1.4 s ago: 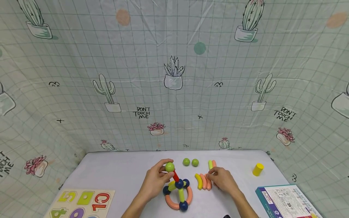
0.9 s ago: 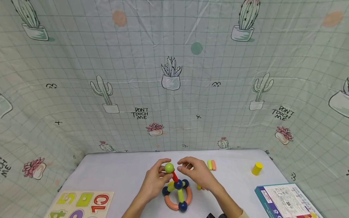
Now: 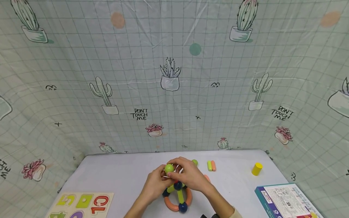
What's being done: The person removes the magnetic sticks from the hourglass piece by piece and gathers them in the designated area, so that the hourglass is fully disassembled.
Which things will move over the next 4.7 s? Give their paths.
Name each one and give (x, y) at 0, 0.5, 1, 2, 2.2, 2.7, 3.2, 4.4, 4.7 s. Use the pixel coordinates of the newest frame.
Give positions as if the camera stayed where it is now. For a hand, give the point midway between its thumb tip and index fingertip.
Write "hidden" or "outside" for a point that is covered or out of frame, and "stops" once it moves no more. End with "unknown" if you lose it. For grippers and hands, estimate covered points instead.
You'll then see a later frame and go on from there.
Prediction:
green magnetic ball: (169, 168) (170, 168) (170, 168) (176, 161) (179, 161) (189, 162) (188, 171) (189, 168) (190, 168)
right hand: (168, 168) (169, 168) (169, 168) (176, 160) (178, 160) (189, 162) (188, 171) (191, 166) (191, 166)

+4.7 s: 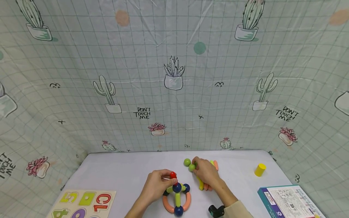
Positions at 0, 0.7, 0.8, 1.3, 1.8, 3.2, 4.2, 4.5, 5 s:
short red magnetic stick: (173, 177) (174, 176) (174, 177) (174, 178) (178, 178) (221, 166) (220, 166) stops
left hand: (178, 177) (179, 177) (179, 177) (181, 187) stops
right hand: (194, 166) (189, 165) (184, 167) (175, 179) (178, 179) (222, 165) stops

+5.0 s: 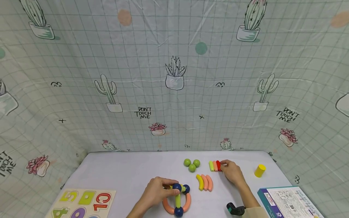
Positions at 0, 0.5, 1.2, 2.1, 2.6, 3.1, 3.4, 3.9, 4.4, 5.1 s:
short lime green magnetic stick: (178, 201) (178, 201) (177, 201) (178, 202) (179, 202) (180, 206) (177, 208) stops
left hand: (181, 187) (181, 187) (178, 191) (178, 190) (178, 190) (182, 192) (182, 195) (181, 195) stops
right hand: (221, 164) (221, 162) (180, 185) (176, 189) (176, 189) (176, 190) (175, 190) (175, 191) (176, 190) (178, 183)

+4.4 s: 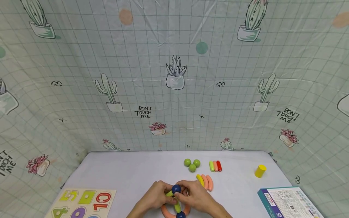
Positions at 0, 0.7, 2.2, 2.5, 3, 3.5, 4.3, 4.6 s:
dark blue magnetic ball: (176, 189) (179, 184) (186, 176) (186, 171) (182, 170) stops
short lime green magnetic stick: (170, 194) (170, 195) (170, 195) (170, 194) (169, 193) (168, 192) (164, 190) (163, 190)
right hand: (176, 190) (178, 183) (188, 175) (190, 172) (184, 180) (180, 191) (181, 188) (181, 188)

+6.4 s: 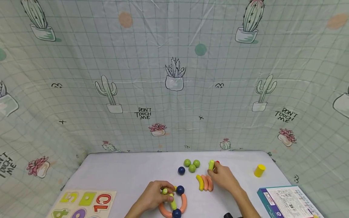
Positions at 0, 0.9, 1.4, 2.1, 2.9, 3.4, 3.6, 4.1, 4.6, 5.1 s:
short lime green magnetic stick: (211, 165) (224, 168) stops
short lime green magnetic stick: (173, 202) (174, 202) (173, 202) (173, 201) (173, 200) (178, 199) (180, 198) (180, 195) (181, 194) (201, 172)
short lime green magnetic stick: (165, 191) (165, 192) (165, 191) (165, 191) (163, 193) (161, 197) stops
left hand: (176, 193) (177, 193) (177, 193) (177, 193) (173, 194) (168, 201) (168, 203) stops
right hand: (210, 170) (226, 170) (224, 168) (195, 181) (176, 206) (180, 203) (181, 202) (182, 199) (181, 197) (200, 173)

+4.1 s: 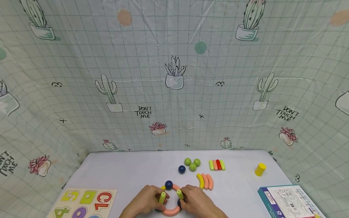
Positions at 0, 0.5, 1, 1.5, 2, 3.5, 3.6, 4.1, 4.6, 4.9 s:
short lime green magnetic stick: (181, 194) (181, 193) (202, 171) (226, 160) (227, 164) stops
short lime green magnetic stick: (162, 197) (162, 197) (162, 198) (162, 198) (162, 198) (172, 199) (171, 200) (170, 203) (174, 202) (176, 201)
left hand: (169, 203) (168, 203) (169, 203) (168, 204) (168, 204) (176, 207) (175, 208) (174, 209) stops
right hand: (182, 198) (181, 196) (200, 172) (226, 159) (228, 163) (175, 201) (175, 200) (172, 203) (174, 204) (176, 203)

